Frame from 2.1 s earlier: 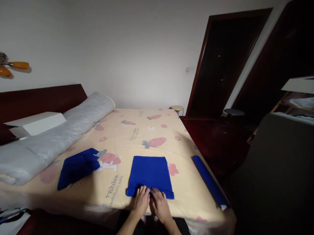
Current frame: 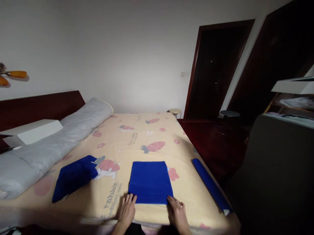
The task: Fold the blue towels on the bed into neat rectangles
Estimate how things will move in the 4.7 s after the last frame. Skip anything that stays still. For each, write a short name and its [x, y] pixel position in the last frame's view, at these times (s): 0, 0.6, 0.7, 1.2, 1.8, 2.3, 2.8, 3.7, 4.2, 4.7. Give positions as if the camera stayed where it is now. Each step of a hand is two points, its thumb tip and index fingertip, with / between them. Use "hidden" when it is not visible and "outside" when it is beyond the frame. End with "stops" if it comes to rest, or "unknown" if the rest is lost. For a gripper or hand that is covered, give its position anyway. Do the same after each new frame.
left hand: [130, 206]/[136, 195] [129, 206]/[133, 202] [129, 203]/[132, 200] [136, 199]/[138, 194] [133, 197]/[134, 188] [136, 195]/[137, 190] [133, 199]/[136, 189] [139, 203]/[142, 190] [133, 206]/[140, 195] [129, 202]/[134, 198]
right hand: [171, 205]/[166, 198] [174, 205]/[168, 203] [174, 203]/[169, 199] [162, 203]/[160, 194] [168, 200]/[167, 193] [164, 197]/[162, 192] [163, 198]/[161, 190] [164, 204]/[161, 193] [171, 205]/[164, 196] [171, 201]/[168, 198]

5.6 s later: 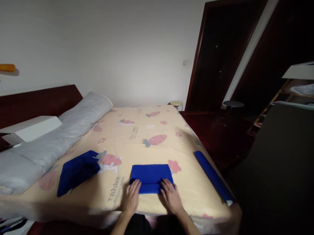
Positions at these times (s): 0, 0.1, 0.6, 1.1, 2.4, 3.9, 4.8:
left hand: [136, 192]/[142, 182] [146, 191]/[151, 182] [145, 188]/[148, 180] [142, 184]/[144, 177] [132, 191]/[140, 183] [148, 186]/[150, 180] [134, 174]/[135, 175]
right hand: [162, 190]/[160, 182] [155, 191]/[153, 183] [154, 188]/[154, 180] [163, 183]/[162, 176] [172, 191]/[166, 185] [154, 186]/[152, 180] [167, 176]/[166, 173]

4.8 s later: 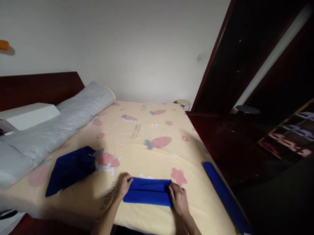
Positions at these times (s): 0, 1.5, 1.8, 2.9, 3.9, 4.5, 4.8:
blue towel: [149, 191] [150, 188] [149, 187] [148, 187] [150, 183] [150, 180] [162, 200]
left hand: [131, 179]/[132, 180] [147, 209]/[152, 196] [133, 205]/[142, 192] [127, 193]/[133, 184] [134, 189]/[137, 175] [137, 197]/[140, 186] [156, 219]/[156, 201]
right hand: [170, 187]/[168, 183] [160, 211]/[155, 196] [174, 209]/[167, 196] [173, 193]/[167, 186] [167, 189]/[162, 177] [169, 179]/[165, 172] [171, 210]/[165, 196]

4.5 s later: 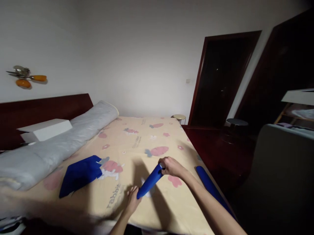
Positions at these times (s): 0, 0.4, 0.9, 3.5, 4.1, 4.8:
blue towel: [150, 182] [160, 196] [166, 198] [206, 193] stops
blue towel with white tag: [81, 174] [81, 174] [81, 174] [93, 146] [158, 192] [155, 193]
left hand: [139, 198]/[141, 189] [156, 218]/[156, 202] [157, 221]/[155, 197] [109, 145]/[109, 144] [154, 171]/[153, 167] [155, 172]/[152, 167]
right hand: [163, 172]/[161, 168] [162, 186]/[159, 178] [172, 186]/[169, 180] [181, 203]/[178, 199] [166, 179]/[165, 177] [174, 167]/[171, 166]

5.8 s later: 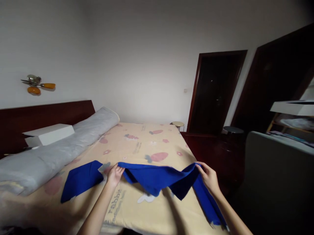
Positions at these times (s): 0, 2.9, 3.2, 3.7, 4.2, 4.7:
blue towel with white tag: [158, 178] [147, 192] [147, 187] stops
right hand: [196, 164]/[194, 164] [186, 180]/[184, 182] [184, 176]/[182, 178] [153, 176]/[151, 170] [171, 179]/[172, 172] [177, 185]/[181, 179]

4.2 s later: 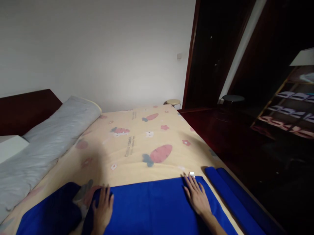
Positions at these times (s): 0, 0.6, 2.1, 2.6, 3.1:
blue towel with white tag: [153, 208] [154, 208] [155, 222] stops
left hand: [111, 196]/[112, 186] [110, 203]/[108, 193] unknown
right hand: [183, 188]/[183, 176] [193, 193]/[195, 181] unknown

